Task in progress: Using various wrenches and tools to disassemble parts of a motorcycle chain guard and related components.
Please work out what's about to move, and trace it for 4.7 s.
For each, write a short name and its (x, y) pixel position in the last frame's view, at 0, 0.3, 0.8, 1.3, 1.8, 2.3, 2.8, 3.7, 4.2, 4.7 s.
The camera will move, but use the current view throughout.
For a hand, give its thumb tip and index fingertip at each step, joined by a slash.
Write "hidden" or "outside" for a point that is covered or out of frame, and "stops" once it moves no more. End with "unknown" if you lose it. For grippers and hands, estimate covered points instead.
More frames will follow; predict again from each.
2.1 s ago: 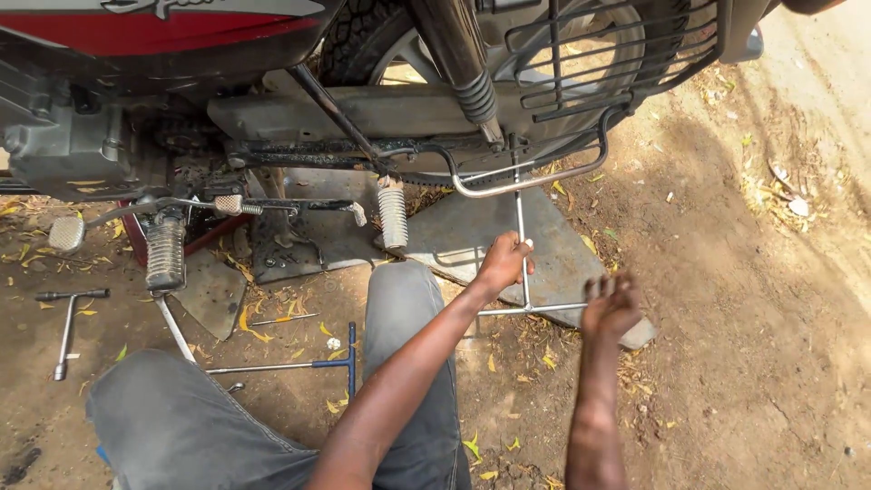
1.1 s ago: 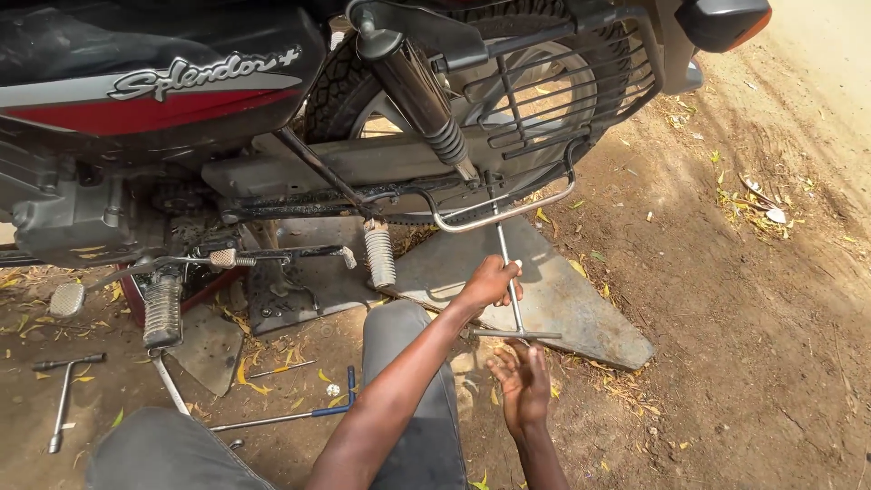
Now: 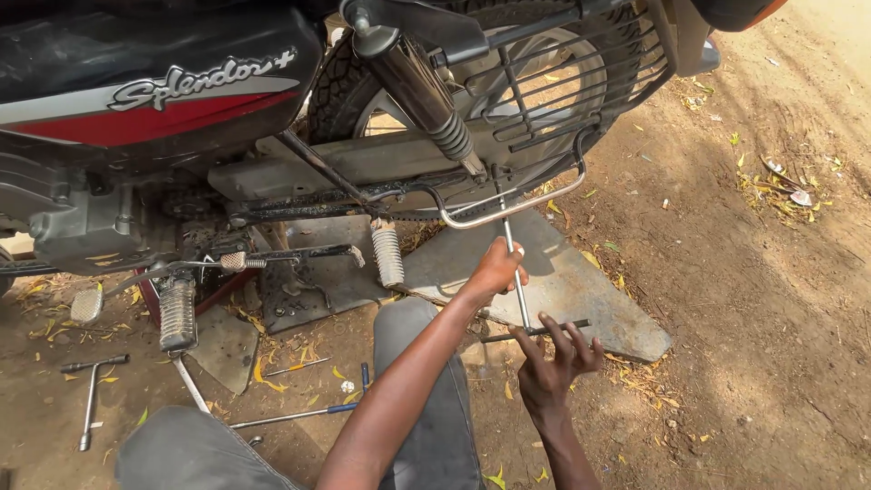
silver T-handle socket wrench: (514, 265) (517, 266) (516, 266) (517, 268) (508, 265) (509, 270) (509, 266) (533, 332) (475, 370) (205, 426)
left hand: (523, 249)/(521, 251) (520, 245)/(520, 249) (527, 260)/(520, 252) (522, 260)/(523, 257) (520, 255)/(518, 254) (524, 249)/(516, 259) (520, 265)/(518, 264) (538, 343)/(538, 341) (486, 359)/(491, 361) (228, 402)/(236, 391)
right hand: (533, 345)/(535, 332) (543, 344)/(539, 330) (532, 332)/(525, 322) (536, 347)/(532, 333) (512, 350)/(517, 336) (550, 345)/(525, 343) (540, 373)/(547, 375) (553, 375)/(556, 372) (490, 297)/(480, 286) (472, 296)/(466, 295)

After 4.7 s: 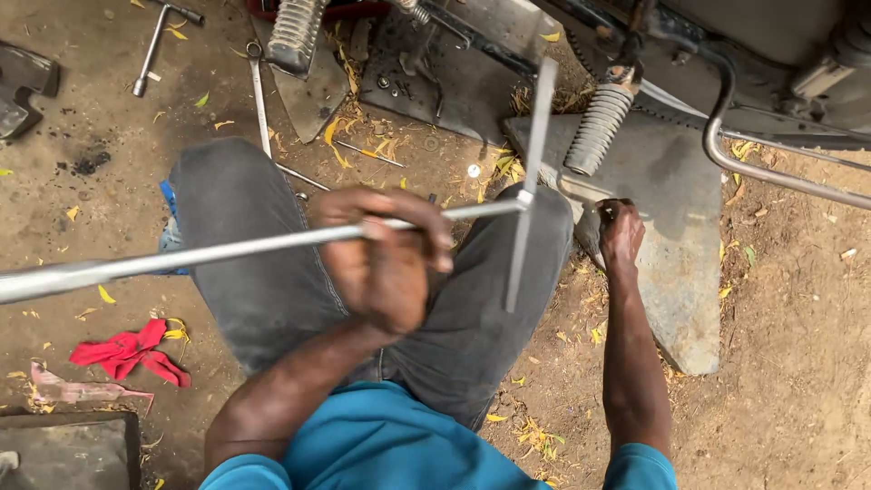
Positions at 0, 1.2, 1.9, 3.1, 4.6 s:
silver T-handle socket wrench: (327, 235) (63, 174) (42, 162) (426, 148) (567, 233)
left hand: (369, 225)/(380, 209) (63, 179)/(119, 165) (92, 168)/(140, 156) (429, 139)/(451, 150) outside
right hand: (606, 210)/(600, 204) (434, 116)/(432, 114) (413, 85)/(412, 76) (501, 182)/(518, 162) (862, 161)/outside

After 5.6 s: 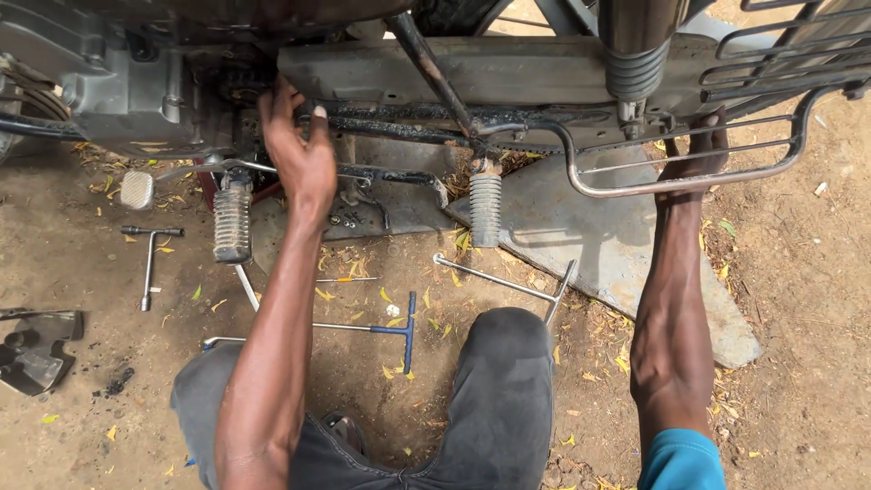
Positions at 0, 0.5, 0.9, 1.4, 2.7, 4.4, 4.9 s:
grey metal chain guard: (504, 71) (504, 72) (495, 75) (493, 81) (507, 65) (507, 73) (548, 43)
left hand: (321, 114)/(284, 67) (321, 113)/(289, 63) (329, 118)/(285, 61) (304, 123)/(282, 68) (328, 106)/(301, 55) (329, 112)/(297, 58) unknown
right hand: (716, 112)/(716, 93) (718, 103)/(724, 85) (713, 104)/(716, 91) (701, 111)/(687, 89) (713, 101)/(693, 91) (697, 92)/(672, 90) (676, 78)/(651, 65)

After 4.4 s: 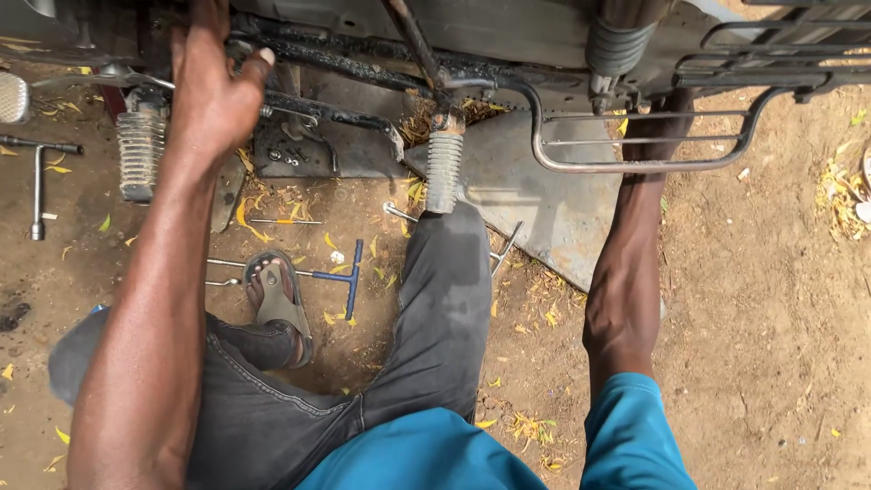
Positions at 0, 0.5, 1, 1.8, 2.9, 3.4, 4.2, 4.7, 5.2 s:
small yellow-handled screwdriver: (283, 220) (283, 220) (283, 220) (283, 220) (373, 244) (398, 302) (624, 188) (629, 155) (609, 144)
grey metal chain guard: (497, 30) outside (469, 10) (241, 50) (360, 14) (367, 29) (380, 24) (387, 18) (388, 8)
right hand: (701, 86)/(674, 78) (679, 62)/(656, 41) (648, 89)/(618, 64) (315, 311)/(309, 307) (377, 283)/(388, 280) (394, 334)/(387, 333) (626, 216)/(633, 201) (635, 181)/(640, 161) (610, 176)/(618, 157)

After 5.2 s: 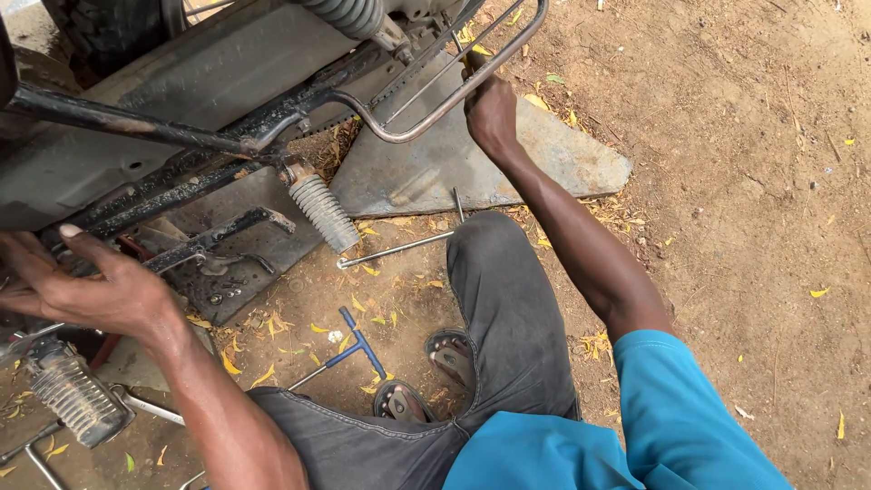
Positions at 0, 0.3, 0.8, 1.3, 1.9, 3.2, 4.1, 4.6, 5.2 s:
small yellow-handled screwdriver: (463, 57) (465, 63) (478, 52) hidden hidden hidden hidden outside outside
grey metal chain guard: (204, 84) (209, 82) (225, 85) (228, 51) (244, 45) (210, 48) (226, 47) (215, 24) (229, 22)
left hand: (73, 246)/(4, 235) (79, 240)/(15, 227) (67, 225)/outside (105, 198)/(21, 177) (81, 177)/(36, 168) (63, 167)/(38, 165) (61, 160)/(29, 150) (85, 109)/(56, 89) (78, 91)/(51, 82)
right hand: (477, 76)/(471, 58) (464, 76)/(466, 60) (494, 23)/(490, 8) outside outside outside outside outside outside

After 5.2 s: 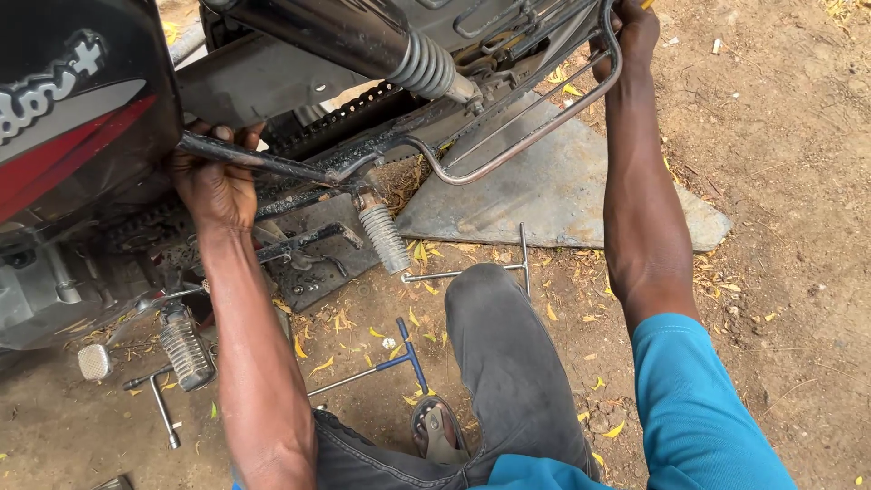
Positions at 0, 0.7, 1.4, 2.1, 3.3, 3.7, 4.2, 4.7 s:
small yellow-handled screwdriver: (646, 5) (635, 19) (634, 37) (631, 39) hidden (637, 16) (638, 39) (737, 106)
grey metal chain guard: (347, 71) (348, 47) (402, 32) (422, 27) (463, 38) (484, 30) (518, 38) (621, 80)
left hand: (227, 135)/(209, 129) (215, 131)/(202, 119) (170, 149)/(199, 118) (280, 103)/(249, 82) (259, 53)/(205, 19) (194, 104)/(268, 54) (252, 96)/(229, 65) (241, 101)/(180, 59)
right hand: outside (625, 5)/(609, 15) (621, 26)/(612, 20) (616, 30)/(604, 24) (570, 42)/outside (603, 46)/(620, 3) (616, 68)/(623, 38) (717, 130)/(726, 103)

